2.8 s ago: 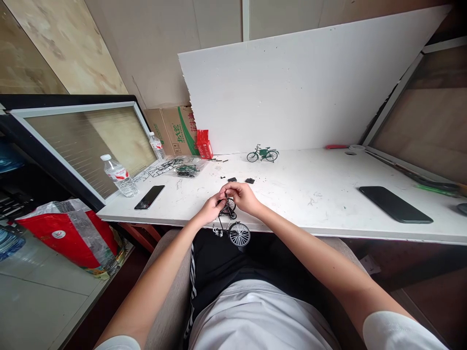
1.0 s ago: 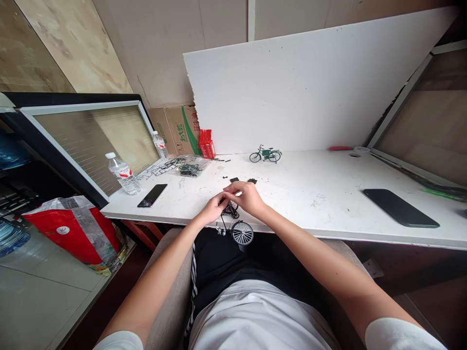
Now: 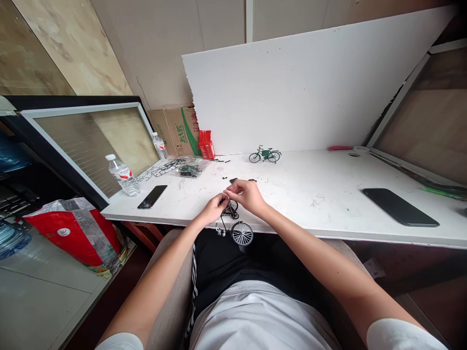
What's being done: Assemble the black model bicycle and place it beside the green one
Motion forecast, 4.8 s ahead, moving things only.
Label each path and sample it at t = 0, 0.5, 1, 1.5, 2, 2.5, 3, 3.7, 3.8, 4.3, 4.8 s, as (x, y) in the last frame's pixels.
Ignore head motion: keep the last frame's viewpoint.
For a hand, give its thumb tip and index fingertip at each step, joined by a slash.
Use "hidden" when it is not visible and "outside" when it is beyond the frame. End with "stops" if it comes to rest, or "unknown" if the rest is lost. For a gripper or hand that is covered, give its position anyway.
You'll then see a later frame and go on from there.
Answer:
right hand: (223, 193)/(228, 195) (224, 195)/(221, 194) (224, 192)/(228, 194) (224, 194)/(222, 193) (226, 192)/(228, 192) (225, 195)/(222, 193) (222, 193)/(226, 192) (221, 194)/(223, 193) stops

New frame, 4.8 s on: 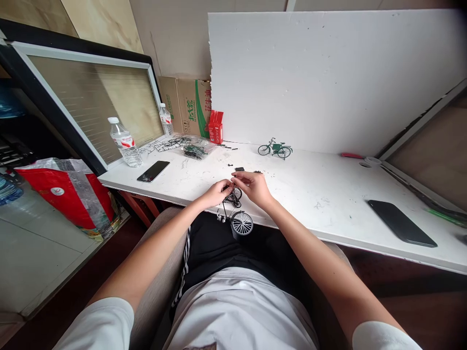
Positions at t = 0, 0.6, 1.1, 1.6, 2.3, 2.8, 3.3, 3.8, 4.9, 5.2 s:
black model bicycle: (235, 210) (234, 211) (235, 211) (224, 188) (226, 182) (225, 181) (227, 180) (231, 191) (234, 197) (234, 199)
small black screwdriver: hidden hidden (236, 185) (241, 170) (240, 169) (238, 171) (239, 170) (237, 174) (242, 177) (242, 178)
left hand: (235, 186)/(233, 189) (234, 186)/(232, 189) (237, 188)/(232, 187) (227, 163)/(226, 167) (224, 158)/(224, 162) (223, 159)/(222, 160) (223, 164)/(223, 161) (228, 168)/(228, 172) (232, 171)/(232, 176) (233, 173)/(234, 177)
right hand: (232, 179)/(230, 176) (234, 178)/(233, 175) (237, 176)/(235, 173) (247, 169)/(251, 168) (243, 175)/(242, 169) (241, 177)/(240, 173) (242, 176)/(239, 170) stops

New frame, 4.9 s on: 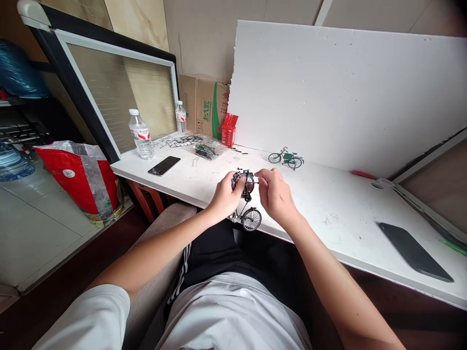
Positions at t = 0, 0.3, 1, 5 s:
black model bicycle: (244, 201) (244, 204) (243, 199) (220, 186)
small black screwdriver: (257, 183) (257, 183) (256, 178) (265, 196)
left hand: (246, 175)/(245, 180) (247, 177)/(247, 181) (245, 175)/(244, 179) (214, 170)/(217, 172)
right hand: (261, 181)/(255, 174) (260, 184)/(254, 174) (260, 180)/(251, 174) (242, 236)/(237, 235)

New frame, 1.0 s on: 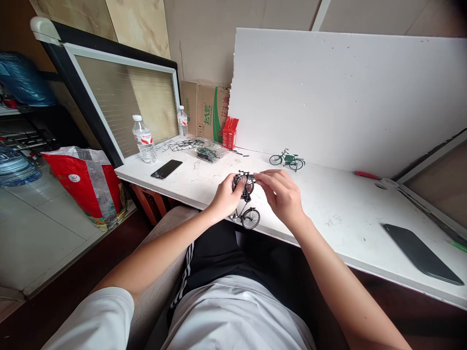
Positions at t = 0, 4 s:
black model bicycle: (244, 201) (222, 189)
small black screwdriver: (257, 181) (267, 199)
left hand: (245, 178)/(245, 182) (216, 173)/(218, 175)
right hand: (260, 183)/(251, 177) (244, 239)/(239, 238)

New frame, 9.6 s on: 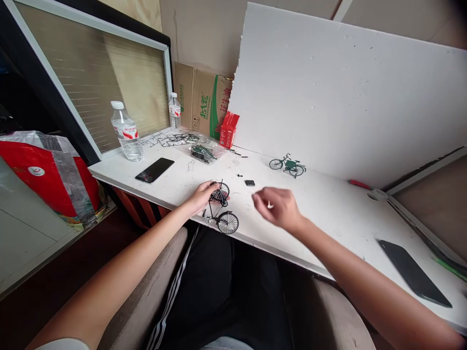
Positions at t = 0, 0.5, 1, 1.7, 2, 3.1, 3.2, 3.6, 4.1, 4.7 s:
black model bicycle: (221, 208) (221, 208) (222, 203) (222, 201) (223, 201) (261, 182) stops
left hand: (224, 183)/(222, 188) (221, 182)/(221, 187) (221, 180)/(222, 187) (222, 178)/(223, 187) (223, 177)/(223, 187) (263, 163)/(260, 169) (263, 164)/(259, 169) (263, 166)/(259, 169) (267, 165)/(262, 170) (266, 167)/(263, 170)
right hand: (254, 197)/(257, 207) (248, 154)/(248, 157) (235, 154)/(238, 151) (237, 153)/(238, 150) (245, 151)/(243, 154) (271, 170)/(268, 172) (272, 168)/(270, 171) (267, 172)/(265, 171) stops

